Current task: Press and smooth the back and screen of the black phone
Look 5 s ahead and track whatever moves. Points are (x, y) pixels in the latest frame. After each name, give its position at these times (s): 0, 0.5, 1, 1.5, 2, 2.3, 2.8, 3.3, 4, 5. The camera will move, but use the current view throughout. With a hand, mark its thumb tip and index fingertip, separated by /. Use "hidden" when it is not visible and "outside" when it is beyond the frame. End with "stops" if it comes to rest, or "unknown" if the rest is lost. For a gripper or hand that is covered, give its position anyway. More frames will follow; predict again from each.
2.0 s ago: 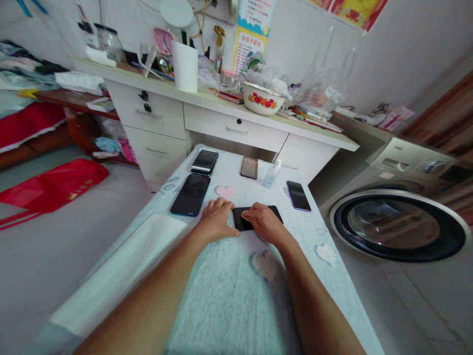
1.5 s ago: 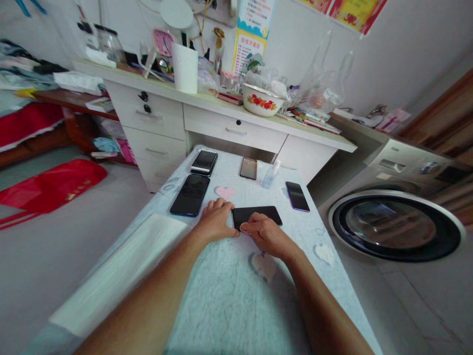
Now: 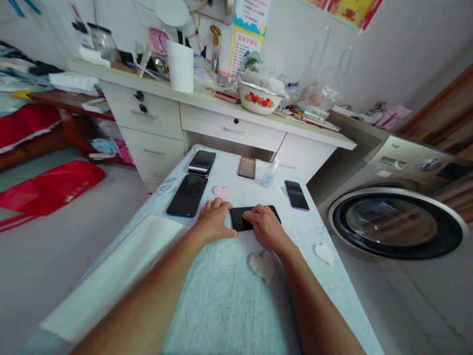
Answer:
small orange cloth: (246, 217) (253, 229) (260, 214) hidden hidden hidden (262, 215) (256, 226) (272, 224) (281, 220)
right hand: (253, 219)/(244, 222) (257, 228)/(247, 233) (263, 215)/(256, 218) (263, 211)/(257, 210) (259, 212)/(251, 209) (272, 210)/(264, 208) (268, 216)/(262, 222) (259, 225)/(251, 228) (277, 225)/(270, 228) (283, 219)/(278, 222)

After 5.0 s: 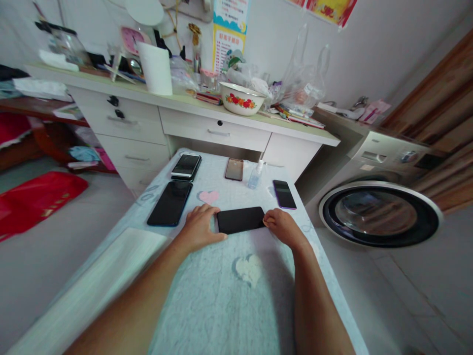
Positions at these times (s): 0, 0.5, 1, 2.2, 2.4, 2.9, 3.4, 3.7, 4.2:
small orange cloth: (267, 222) hidden hidden hidden hidden hidden (261, 225) (256, 226) (262, 227)
left hand: (224, 236)/(221, 214) (224, 235)/(223, 212) (222, 233)/(225, 210) (226, 219)/(228, 222) (227, 218)/(228, 225) (225, 217)/(222, 224) (222, 217)/(221, 217) (227, 222)/(225, 221) (236, 240)/(232, 234)
right hand: (269, 221)/(264, 223) (273, 219)/(269, 222) (273, 212)/(270, 207) (271, 215)/(265, 211) (270, 214)/(265, 210) (268, 210)/(265, 208) (262, 223)/(258, 224) (254, 220)/(251, 219) (261, 223)/(260, 220)

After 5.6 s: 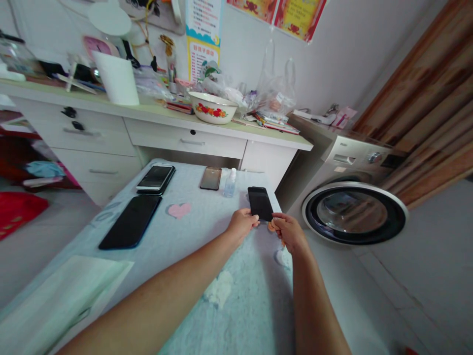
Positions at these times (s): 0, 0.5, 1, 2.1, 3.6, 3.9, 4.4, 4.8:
black smartphone: (132, 221) (132, 221) (132, 221) (132, 221) (135, 213) (136, 215) (137, 215) (184, 214)
small orange cloth: (273, 228) (273, 223) (272, 222) hidden (232, 234) stops
left hand: (263, 217)/(260, 216) (265, 214)/(264, 214) (265, 215)/(261, 219) (263, 215)/(260, 221) (156, 224)/(145, 216) (148, 225)/(135, 216) (145, 225)/(135, 212) (180, 231)/(180, 210)

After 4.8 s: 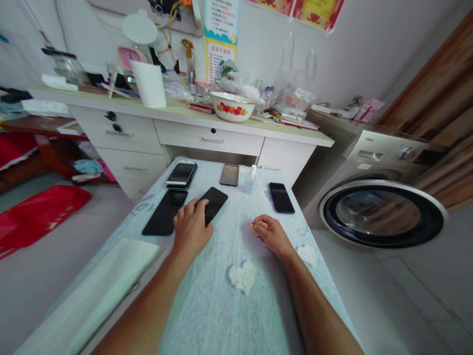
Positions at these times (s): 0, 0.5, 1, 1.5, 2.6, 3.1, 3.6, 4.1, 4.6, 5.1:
black smartphone: (209, 207) (238, 229) (235, 232) (232, 232) stops
left hand: (207, 221)/(206, 202) (226, 246)/(238, 221) (223, 253)/(226, 224) (216, 249)/(221, 226) (211, 215)/(214, 220) stops
right hand: (253, 226)/(254, 227) (260, 219)/(260, 219) (256, 222)/(254, 223) (256, 229)/(251, 229) (245, 235)/(239, 241) (243, 236)/(234, 234) (247, 236)/(237, 235) (256, 233)/(243, 226) (255, 230)/(245, 225) (253, 229)/(249, 224)

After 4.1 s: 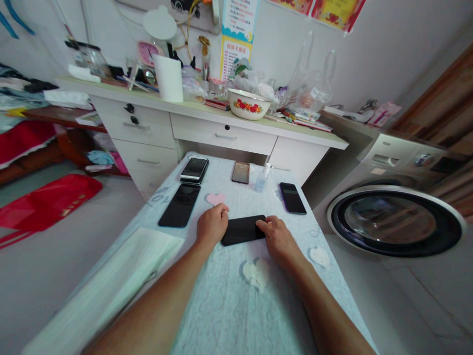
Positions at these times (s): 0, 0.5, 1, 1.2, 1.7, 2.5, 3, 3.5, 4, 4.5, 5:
right hand: (270, 231)/(256, 224) (268, 228)/(257, 223) (267, 227)/(262, 222) (264, 226)/(262, 221) (263, 221)/(260, 225) (257, 225)/(252, 224) (259, 226)/(253, 223) (259, 225)/(252, 224) (267, 225)/(258, 222) (269, 222)/(262, 221) (254, 227)/(244, 221)

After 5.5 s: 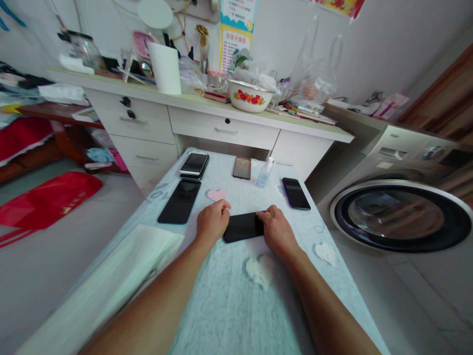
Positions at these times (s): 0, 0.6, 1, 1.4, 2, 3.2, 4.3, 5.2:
left hand: (225, 210)/(229, 209) (223, 208)/(228, 207) (223, 208)/(228, 207) (222, 207)/(227, 207) (221, 206)/(227, 205) (220, 204)/(226, 204) (215, 206)/(222, 203) (227, 247)/(224, 219)
right hand: (265, 218)/(256, 216) (264, 217)/(257, 216) (254, 222)/(245, 219) (269, 216)/(263, 219) (268, 218)/(261, 219) (230, 224)/(225, 225) (232, 229)/(221, 231) (228, 231)/(220, 229)

